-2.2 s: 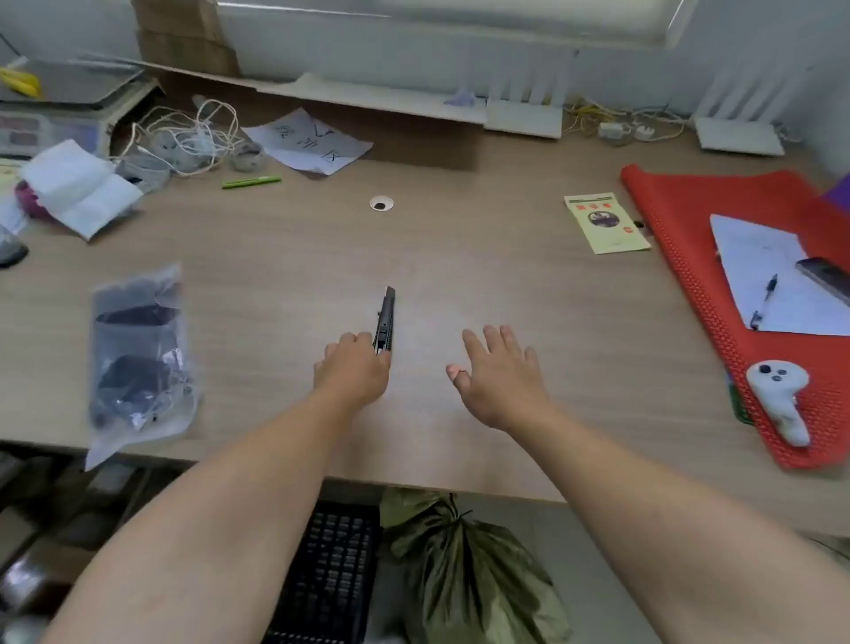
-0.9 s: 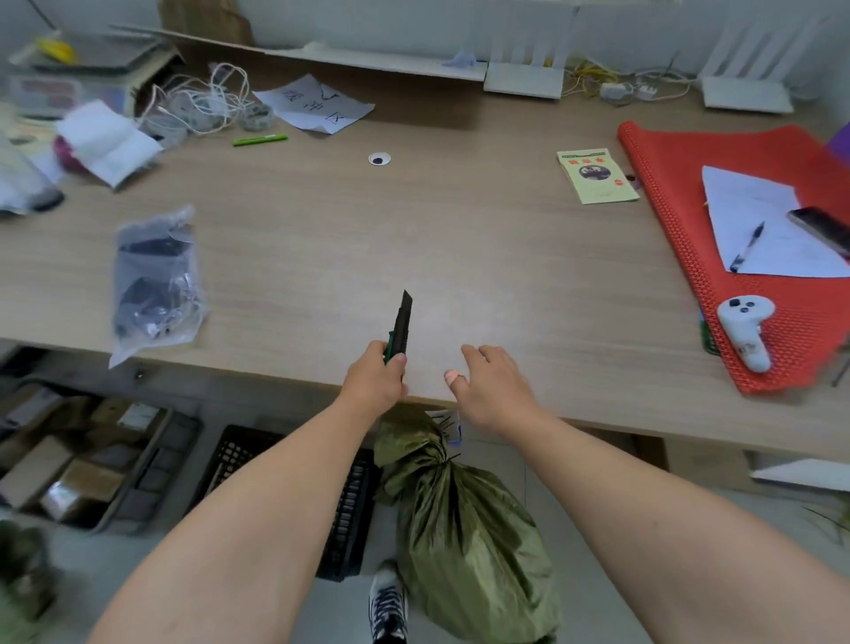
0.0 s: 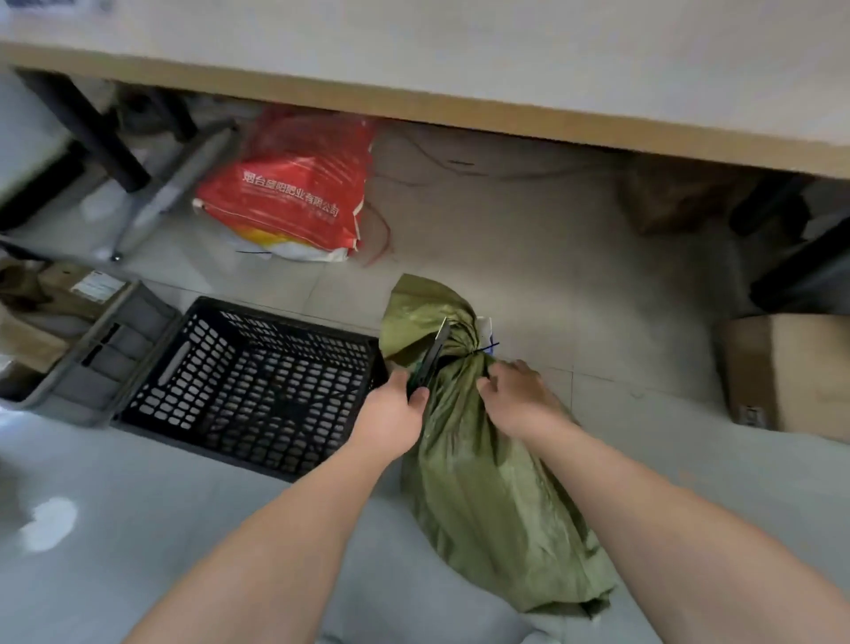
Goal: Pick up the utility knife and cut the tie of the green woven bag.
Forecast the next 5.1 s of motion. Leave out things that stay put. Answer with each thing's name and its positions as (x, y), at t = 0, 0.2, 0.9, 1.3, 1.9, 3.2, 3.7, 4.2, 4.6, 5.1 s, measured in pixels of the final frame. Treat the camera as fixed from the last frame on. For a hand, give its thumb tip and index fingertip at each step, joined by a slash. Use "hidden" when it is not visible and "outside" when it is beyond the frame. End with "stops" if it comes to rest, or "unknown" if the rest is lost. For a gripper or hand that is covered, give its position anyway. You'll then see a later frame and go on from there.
black and green utility knife: (428, 361) (435, 370) (434, 392) (447, 392) (451, 396) (445, 405) (449, 409) (442, 402) (440, 393) (442, 392)
green woven bag: (489, 471) (489, 471) (473, 447) (473, 426) (476, 419) (476, 427) stops
left hand: (423, 384)/(409, 377) (435, 387)/(421, 378) (430, 404)/(431, 406) (441, 408)/(439, 399) (439, 411)/(436, 380) (442, 421)/(442, 403) (449, 424)/(451, 403) (443, 411)/(442, 404) (440, 401)/(436, 394) (442, 403)/(435, 393)
right hand: (483, 375)/(490, 379) (481, 360)/(489, 354) (458, 369)/(459, 369) (482, 352)/(483, 358) (496, 350)/(497, 364) (488, 358)/(489, 360) (494, 358)/(490, 364) (490, 355)/(485, 354) (484, 359)/(478, 360) (483, 358)/(477, 360)

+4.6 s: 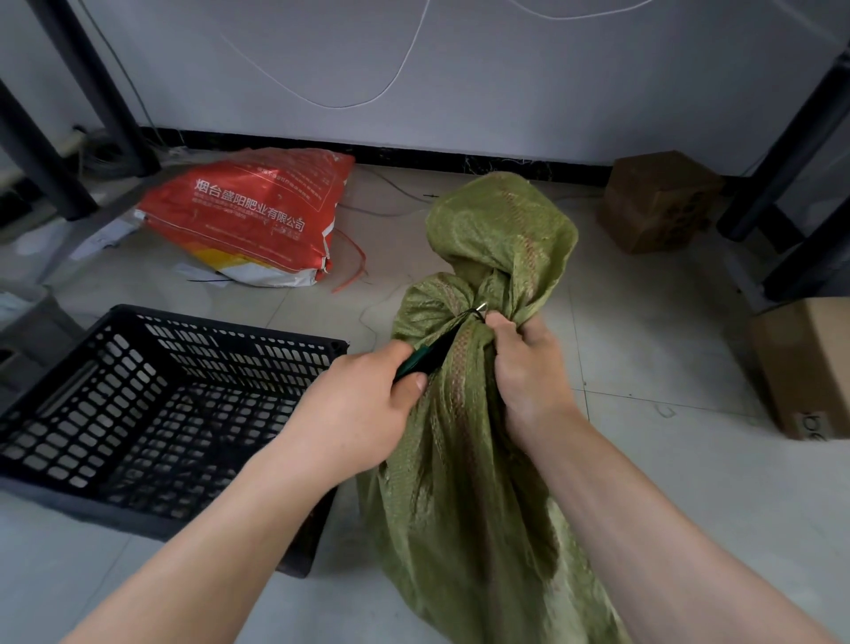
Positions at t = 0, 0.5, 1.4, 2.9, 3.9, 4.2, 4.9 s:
black and green utility knife: (424, 360) (426, 354) (412, 369) (417, 376) (395, 359) (394, 334) (443, 344)
green woven bag: (471, 438) (473, 436) (467, 447) (473, 454) (485, 422) (485, 409) (498, 432)
left hand: (423, 368)/(418, 364) (426, 366)/(415, 357) (424, 371)/(422, 403) (422, 381)/(406, 414) (399, 352)/(420, 334) (401, 322)/(423, 307) (513, 347)/(481, 302)
right hand: (484, 306)/(476, 313) (483, 309)/(475, 314) (451, 343)/(450, 318) (463, 338)/(455, 322) (485, 302)/(485, 314) (492, 291)/(494, 312) (496, 327)/(491, 332)

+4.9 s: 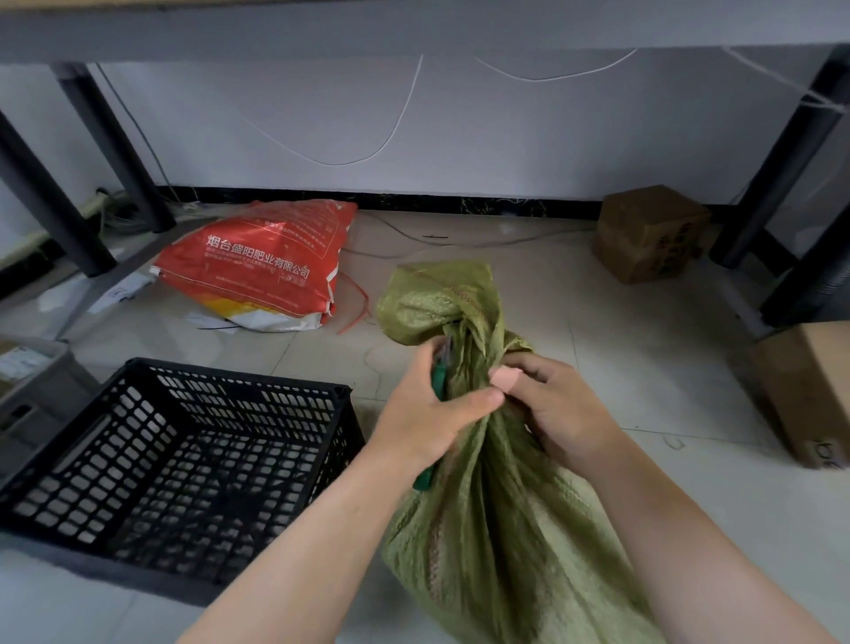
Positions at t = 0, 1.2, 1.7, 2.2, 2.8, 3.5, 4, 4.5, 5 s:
black and green utility knife: (437, 393) (290, 393) (294, 406) (320, 400) (369, 373) (403, 378) (414, 390) (416, 386) (361, 437)
green woven bag: (494, 478) (391, 469) (394, 433) (410, 424) (428, 440) (461, 459) (469, 464) (469, 449) (506, 487)
left hand: (503, 394)/(471, 350) (334, 383)/(319, 371) (350, 383)/(336, 368) (369, 375)/(356, 360) (411, 357)/(398, 336) (408, 367)/(421, 344) (419, 402)/(435, 357) (423, 404)/(437, 339) (376, 440)/(375, 439)
right hand: (488, 373)/(484, 378) (473, 387)/(462, 380) (460, 365)/(455, 366) (452, 369)/(442, 375) (434, 359)/(438, 386) (470, 371)/(464, 357) (474, 377)/(467, 363) (470, 376)/(463, 364) (518, 373)/(515, 374)

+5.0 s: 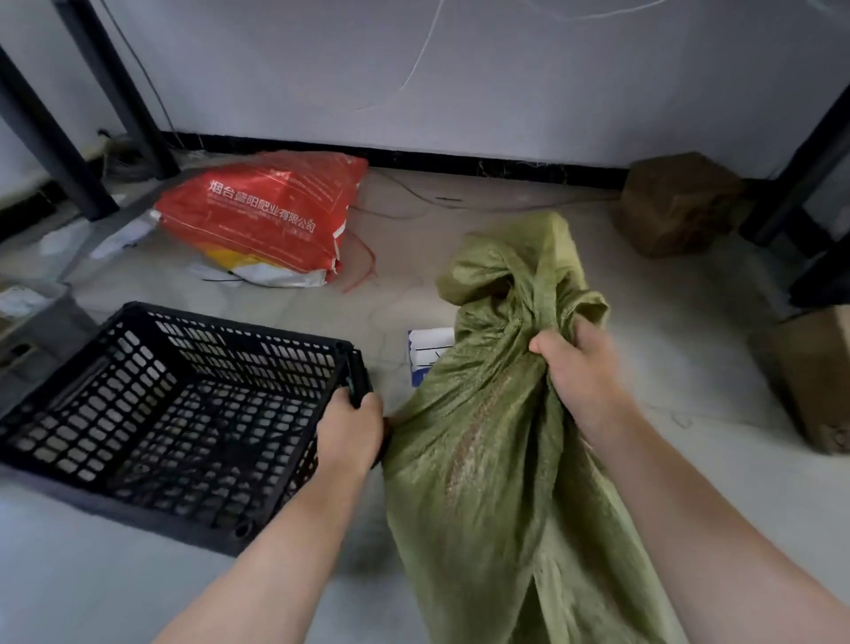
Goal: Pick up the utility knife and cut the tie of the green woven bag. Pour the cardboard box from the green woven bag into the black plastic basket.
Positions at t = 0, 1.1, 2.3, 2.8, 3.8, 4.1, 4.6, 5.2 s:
black and green utility knife: (363, 396) (376, 551) hidden hidden (21, 297) stops
green woven bag: (511, 451) (501, 438) (281, 176) hidden outside outside outside outside
left hand: (377, 398)/(376, 396) (367, 540)/(362, 537) (118, 613)/outside unknown
right hand: (533, 335)/(529, 335) (541, 360)/(540, 359) unknown

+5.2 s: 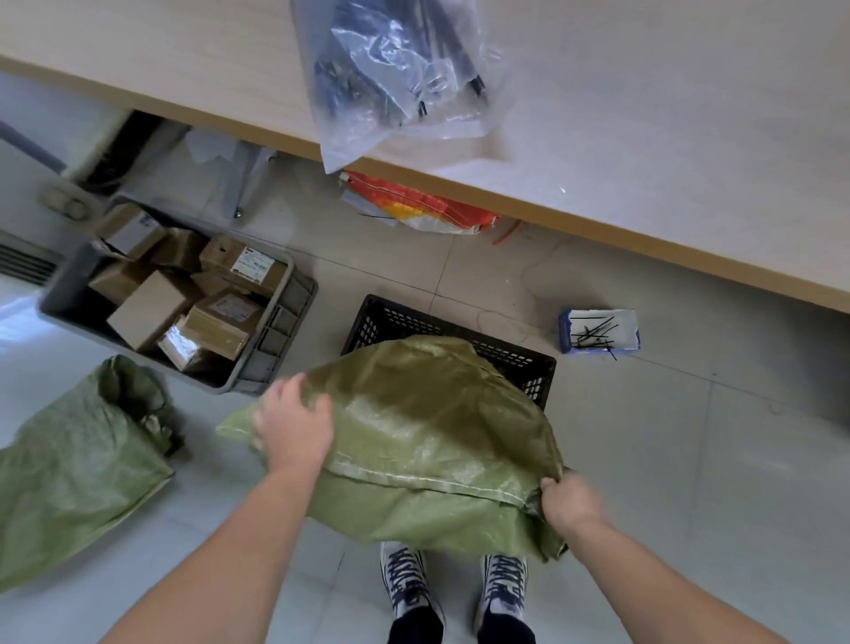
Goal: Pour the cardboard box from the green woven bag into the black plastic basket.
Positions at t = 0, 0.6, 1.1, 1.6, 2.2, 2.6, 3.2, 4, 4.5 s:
green woven bag: (418, 451) (452, 418) (462, 410) (448, 420) (445, 429) (441, 427) (438, 414) (453, 426) (458, 425)
left hand: (320, 391)/(297, 373) (326, 380)/(324, 379) (382, 352)/(398, 351) (279, 331)/(292, 318) (320, 327)/(339, 326) (276, 322)/(292, 322) (237, 295)/(253, 292) (273, 272)/(292, 273) (208, 250)/(229, 247)
right hand: (549, 480)/(551, 488) (582, 443)/(577, 452) (544, 391)/(552, 370) (589, 390)/(566, 402) (546, 354)/(524, 366) (566, 360)/(541, 380) (592, 335)/(575, 360) (583, 313)/(556, 340) (623, 306)/(589, 334)

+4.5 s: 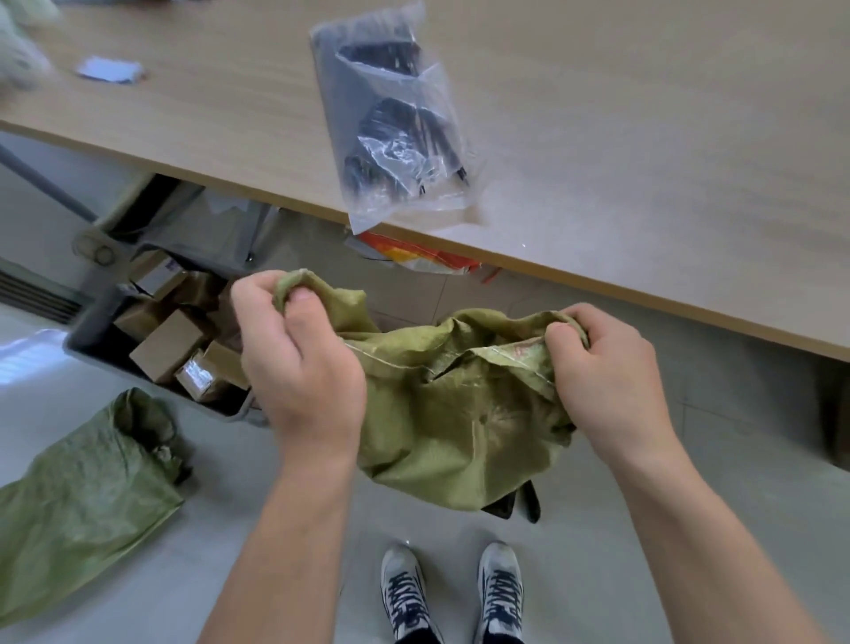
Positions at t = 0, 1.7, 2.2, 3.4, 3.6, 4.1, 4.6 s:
green woven bag: (452, 401) (488, 431) (514, 455) hidden hidden hidden hidden
left hand: (299, 289)/(315, 287) (217, 205)/(235, 208) (146, 94)/(164, 90) unknown
right hand: (560, 324)/(540, 344) (622, 312)/(593, 332) (663, 276)/(630, 304) unknown

